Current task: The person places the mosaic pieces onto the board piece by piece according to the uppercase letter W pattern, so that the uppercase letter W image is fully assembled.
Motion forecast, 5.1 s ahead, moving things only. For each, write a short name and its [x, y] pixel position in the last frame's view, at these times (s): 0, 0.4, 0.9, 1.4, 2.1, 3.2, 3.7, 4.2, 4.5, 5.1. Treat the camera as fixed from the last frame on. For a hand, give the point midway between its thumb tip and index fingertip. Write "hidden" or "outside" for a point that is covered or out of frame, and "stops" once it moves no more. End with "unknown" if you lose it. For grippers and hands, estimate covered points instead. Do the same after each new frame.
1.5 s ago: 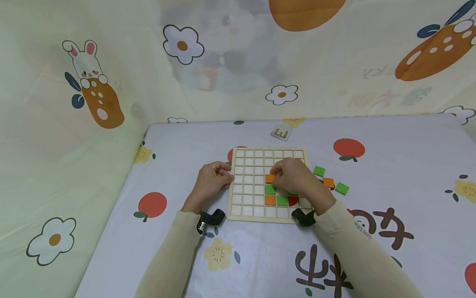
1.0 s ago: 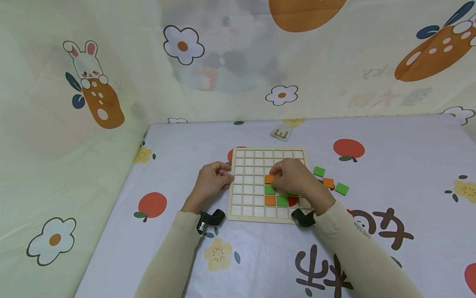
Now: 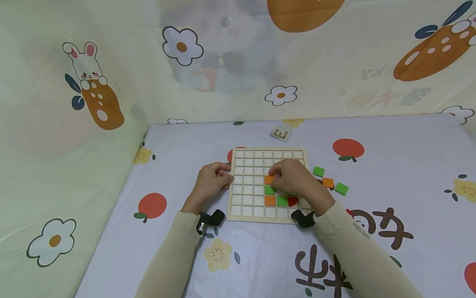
green square tile: [318, 171] [318, 171] [318, 171] [319, 171] [317, 172] [316, 169] [301, 174] [279, 186] [269, 191] [260, 196]
right hand: [279, 180] [280, 174] [309, 167] [323, 171] [324, 171] [322, 170] [307, 176] [286, 187] [278, 193] [270, 197]

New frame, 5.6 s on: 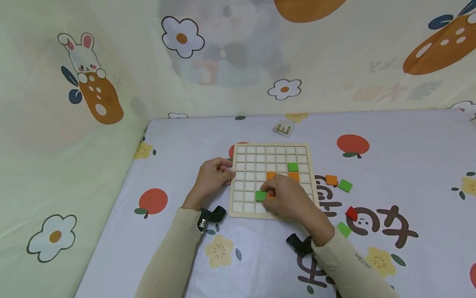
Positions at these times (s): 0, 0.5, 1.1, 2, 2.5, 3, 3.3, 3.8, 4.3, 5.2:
red quarter-circle tile: [351, 213] [351, 213] [351, 213] hidden hidden [352, 210] [349, 209] [345, 207] [338, 205] [325, 202]
right hand: [271, 197] [270, 197] [270, 196] [292, 186] [347, 202] [353, 211] [350, 210] [345, 208] [343, 207] [328, 202]

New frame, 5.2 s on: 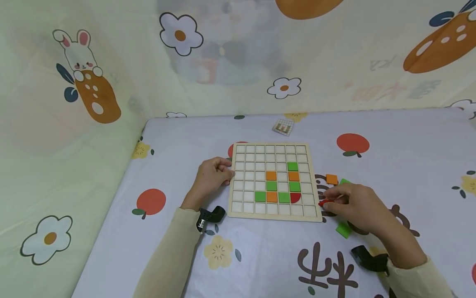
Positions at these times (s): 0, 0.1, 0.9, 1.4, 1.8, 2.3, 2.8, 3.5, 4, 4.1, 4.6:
red quarter-circle tile: [325, 202] [325, 202] [321, 199] [315, 192] [297, 189] [277, 187] [261, 190] [253, 192] [251, 192] stops
right hand: [328, 201] [328, 201] [324, 201] [319, 194] [302, 191] [284, 189] [271, 192] [262, 194] stops

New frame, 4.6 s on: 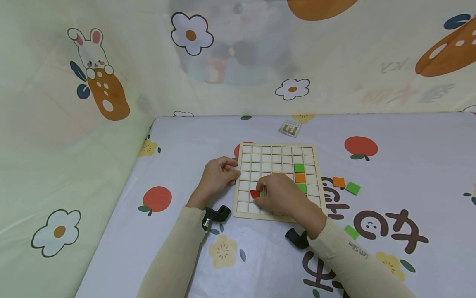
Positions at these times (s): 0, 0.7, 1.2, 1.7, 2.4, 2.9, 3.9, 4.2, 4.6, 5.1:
green square tile: [352, 232] [352, 232] [352, 232] [352, 232] [352, 232] [352, 232] [350, 231] [352, 230] [349, 229] [343, 222]
right hand: [264, 196] [264, 196] [264, 196] [263, 196] [273, 191] [314, 194] [351, 228] [351, 229] [349, 227] [344, 219]

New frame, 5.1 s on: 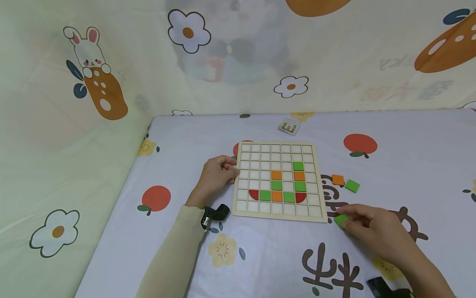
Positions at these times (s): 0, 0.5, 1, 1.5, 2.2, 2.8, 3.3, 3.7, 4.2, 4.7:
green square tile: [342, 220] [337, 218] [335, 214] [333, 214] [335, 216] [332, 214] [333, 212] [322, 201] [287, 189] [269, 184]
right hand: [344, 217] [341, 217] [339, 213] [338, 215] [337, 217] [338, 212] [336, 212] [326, 201] [294, 190] [278, 186]

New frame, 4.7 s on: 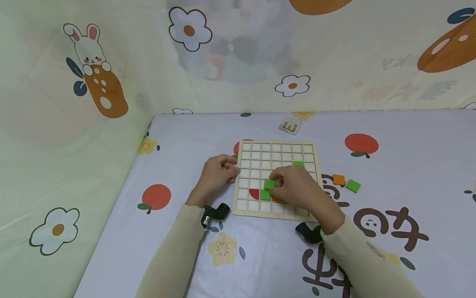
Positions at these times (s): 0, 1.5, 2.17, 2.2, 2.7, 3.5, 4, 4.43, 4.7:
green square tile: [270, 184] [255, 181] stops
right hand: [278, 185] [264, 182] [263, 182] [263, 182] [262, 182] [277, 176] [328, 174] [343, 178] [344, 179]

